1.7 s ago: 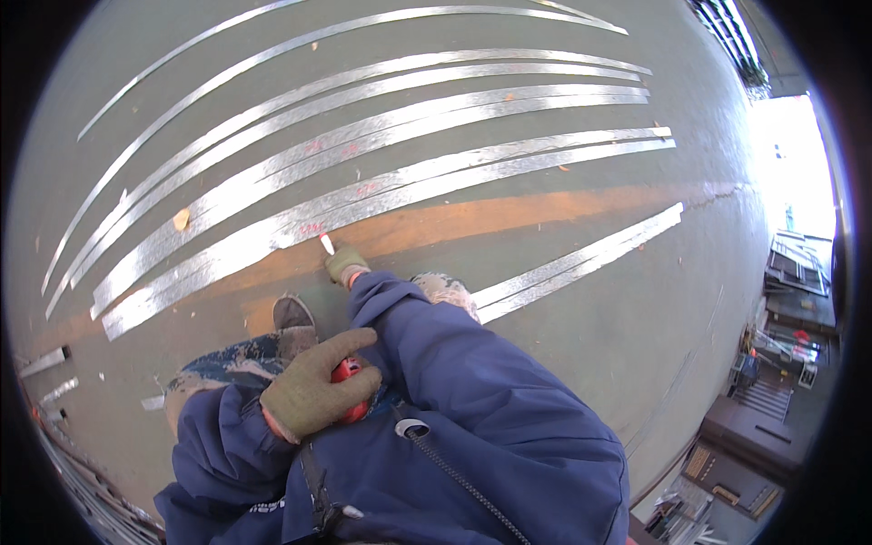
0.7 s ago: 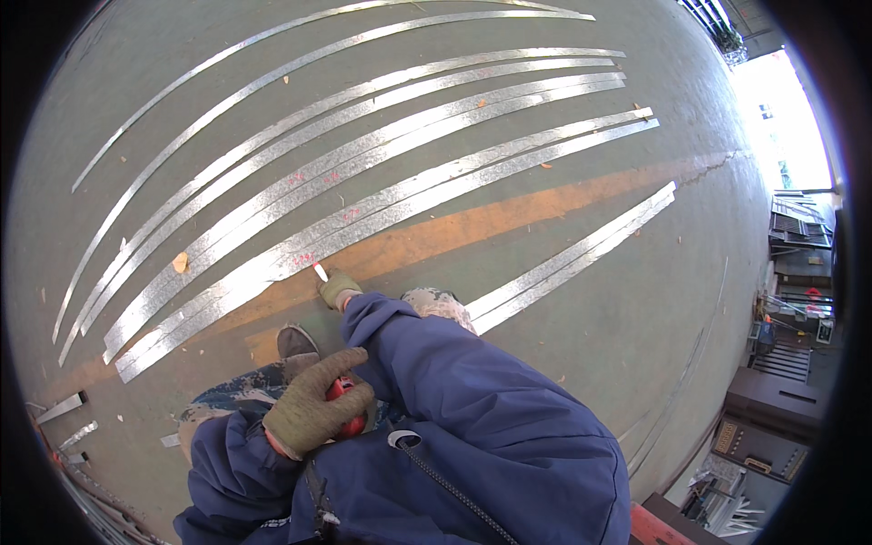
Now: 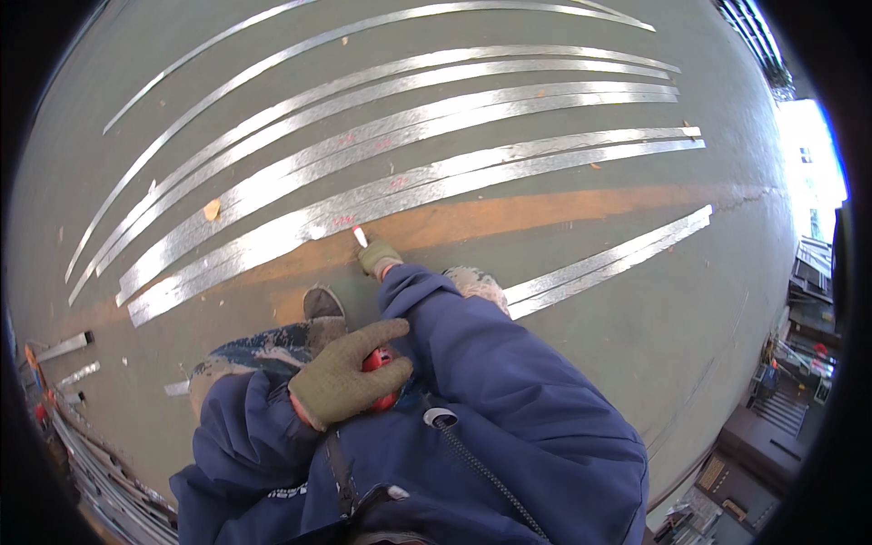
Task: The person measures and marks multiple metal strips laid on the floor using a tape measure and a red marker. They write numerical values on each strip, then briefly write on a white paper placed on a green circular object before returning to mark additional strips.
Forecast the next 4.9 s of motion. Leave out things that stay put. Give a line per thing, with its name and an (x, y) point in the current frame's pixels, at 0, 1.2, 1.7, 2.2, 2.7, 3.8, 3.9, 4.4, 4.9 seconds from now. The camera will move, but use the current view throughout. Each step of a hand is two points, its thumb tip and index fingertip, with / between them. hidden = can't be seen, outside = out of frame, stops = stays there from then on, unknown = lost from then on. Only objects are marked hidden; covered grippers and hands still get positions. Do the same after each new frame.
red tape measure: (380, 376) (395, 377) (396, 375) (395, 374) (395, 374) (404, 388) (391, 389) (336, 397) (596, 389)
red and white marker: (361, 238) (377, 242) (377, 238) (381, 232) (379, 230) (404, 300) (432, 302) (579, 365) (722, 337)
left hand: (407, 374)/(404, 335) (420, 369)/(411, 332) (422, 363)/(414, 334) (421, 361)/(413, 332) (419, 361)/(413, 332) (429, 339)/(450, 338) (406, 338)/(424, 338) (343, 346)/(362, 344) (608, 311)/(590, 314)
right hand: (357, 245)/(364, 242) (362, 237)/(368, 243) (362, 232)/(369, 240) (368, 226)/(373, 232) (363, 225)/(372, 241) (386, 304)/(397, 319) (408, 307)/(417, 323) (570, 354)/(561, 364) (723, 325)/(716, 331)

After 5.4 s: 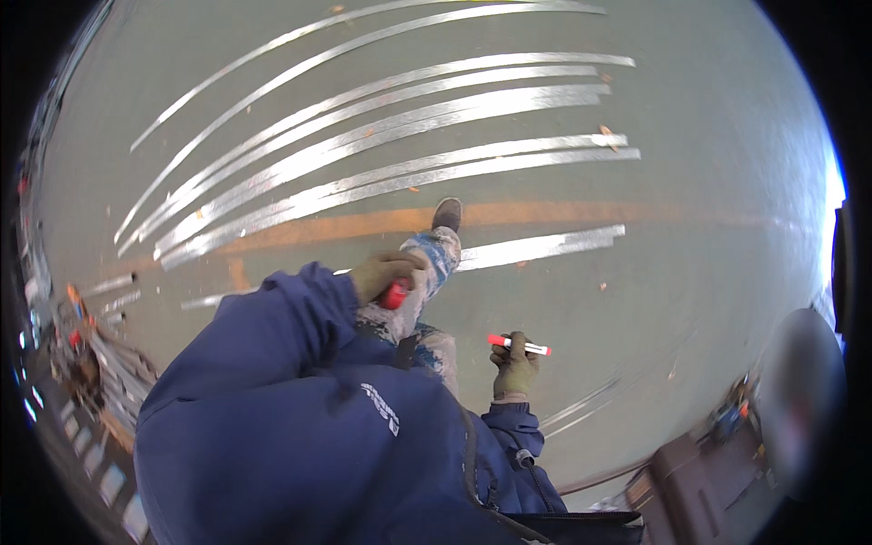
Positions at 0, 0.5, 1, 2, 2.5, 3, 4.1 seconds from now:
red tape measure: (394, 293) (465, 280) (590, 280) (567, 316) (557, 320) (553, 321) (552, 327)
red and white marker: (520, 345) (568, 248) (614, 229) (585, 264) (577, 267) (571, 268) (570, 273)
left hand: (412, 269)/(422, 268) (488, 239)/(488, 244) (607, 243)/(598, 241) (583, 282)/(572, 286) (577, 284)/(565, 291) (571, 284)/(562, 292) (568, 291)/(558, 298)
right hand: (517, 332)/(514, 334) (561, 240)/(558, 241) (605, 224)/(600, 227) (577, 258)/(578, 264) (568, 261)/(571, 268) (563, 263)/(565, 268) (560, 270)/(564, 274)

